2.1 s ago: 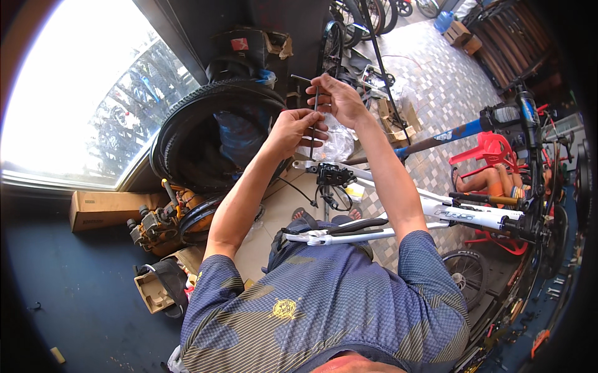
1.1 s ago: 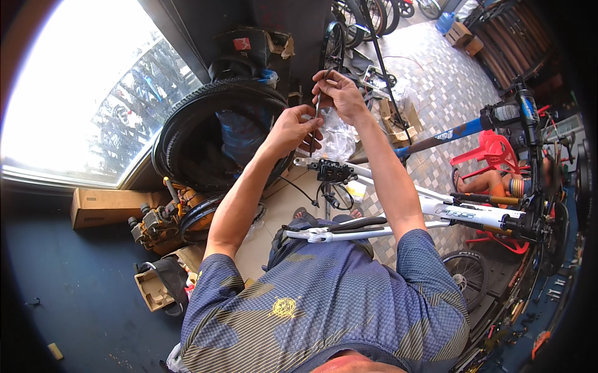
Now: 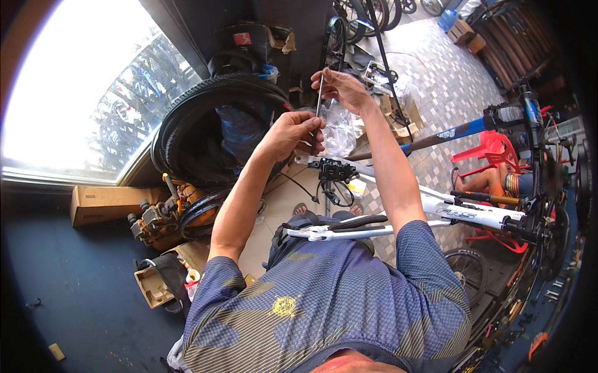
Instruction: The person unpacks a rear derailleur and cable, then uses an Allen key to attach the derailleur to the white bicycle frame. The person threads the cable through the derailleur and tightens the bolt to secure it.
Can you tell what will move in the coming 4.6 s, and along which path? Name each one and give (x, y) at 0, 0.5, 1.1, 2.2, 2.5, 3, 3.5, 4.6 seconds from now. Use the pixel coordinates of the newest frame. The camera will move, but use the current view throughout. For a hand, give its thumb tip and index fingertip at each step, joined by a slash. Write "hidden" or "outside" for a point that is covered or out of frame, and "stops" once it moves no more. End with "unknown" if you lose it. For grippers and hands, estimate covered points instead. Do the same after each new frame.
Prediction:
long L-shaped Allen key: (318, 110) (320, 109) (322, 108) (435, 180) (468, 271) (415, 319) (380, 329) (342, 319)
black brake lever with cable: (330, 191) (330, 191) (330, 191) (330, 191) (330, 191) (330, 191) (330, 192) (345, 275)
left hand: (318, 118)/(321, 127) (320, 118)/(322, 128) (319, 118)/(323, 129) (324, 162)/(330, 156) (368, 268)/(368, 261) (321, 206)/(313, 193) (332, 183)/(328, 165) (330, 269)/(329, 276)
right hand: (326, 70)/(312, 79) (327, 74)/(323, 91) (322, 75)/(333, 86) (482, 157)/(465, 140) (470, 280)/(457, 267) (409, 317)/(408, 315) (376, 329)/(383, 317) (352, 304)/(350, 289)

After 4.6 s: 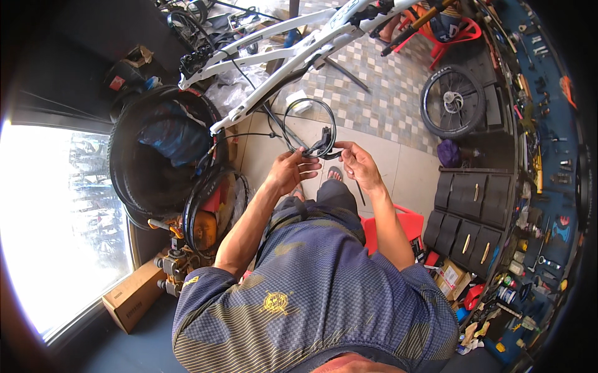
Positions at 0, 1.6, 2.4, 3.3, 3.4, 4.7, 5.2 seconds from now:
long L-shaped Allen key: (356, 178) (350, 171) (343, 200) (341, 149) (336, 150) (362, 167) hidden
black brake lever with cable: (324, 145) (271, 164) (320, 139) (313, 157) (305, 161) (366, 128) (298, 156)
left hand: (300, 147)/(309, 155) (277, 156)/(276, 151) (300, 126)/(327, 130) (298, 151)/(304, 155) (298, 151)/(305, 153) (274, 158)/(276, 147) (275, 157)/(278, 152)
right hand: (343, 152)/(335, 146) (339, 139)/(338, 133) (339, 165)/(336, 167) (323, 163)/(334, 141) (316, 173)/(319, 142) (369, 121)/(362, 113) (295, 168)/(294, 155)

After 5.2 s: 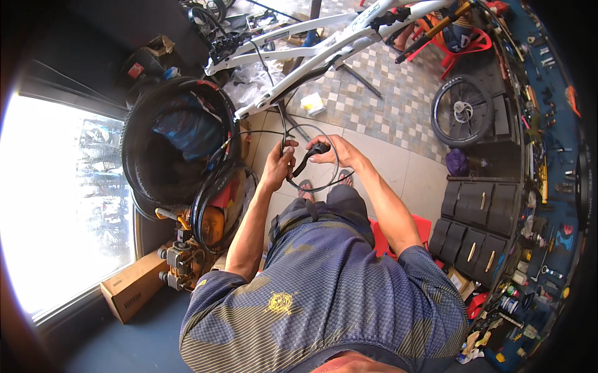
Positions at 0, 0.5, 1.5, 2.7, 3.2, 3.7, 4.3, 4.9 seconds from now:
black brake lever with cable: (315, 151) (316, 143) (317, 187) (330, 131) (277, 145) (172, 150) (356, 158) (485, 192)
left hand: (294, 149)/(296, 145) (313, 154)/(307, 160) (296, 182)/(290, 168) (323, 138)/(324, 146) (289, 130)/(289, 128) (154, 183)/(192, 167) (372, 174)/(367, 162) (358, 120)/(346, 100)
right hand: (312, 161)/(312, 149) (320, 150)/(312, 134) (345, 169)/(337, 134) (347, 146)/(344, 145) (315, 125)/(315, 137) (354, 139)/(362, 136) (360, 183)/(359, 158) (478, 189)/(477, 187)

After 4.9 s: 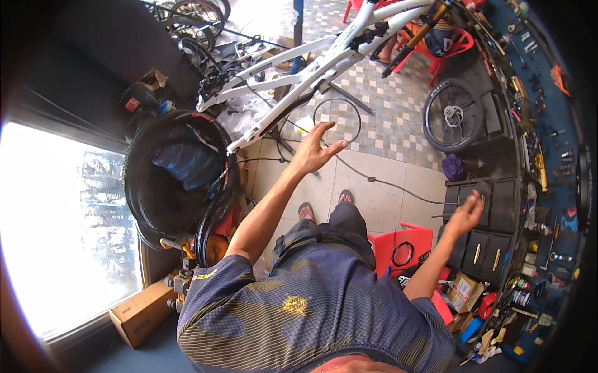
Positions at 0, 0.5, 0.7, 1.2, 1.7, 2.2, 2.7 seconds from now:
long L-shaped Allen key: (452, 214) hidden hidden hidden (501, 171) (508, 141) hidden
black brake lever with cable: (479, 196) (498, 235) (510, 220) (520, 143) (508, 139) (507, 113) (515, 134)
left hand: (345, 144)/(333, 125) (375, 179)/(363, 187) (327, 189)/(322, 194) (392, 166)/(388, 157) (505, 140)/(503, 148) (504, 112)/(505, 125) (513, 134)/(509, 141)
right hand: (472, 194)/(472, 192) (500, 244)/(501, 242) (515, 216)/(514, 209) (517, 155)/(512, 151) (506, 148)/(502, 145) (504, 138)/(509, 134) (530, 206)/(530, 210)

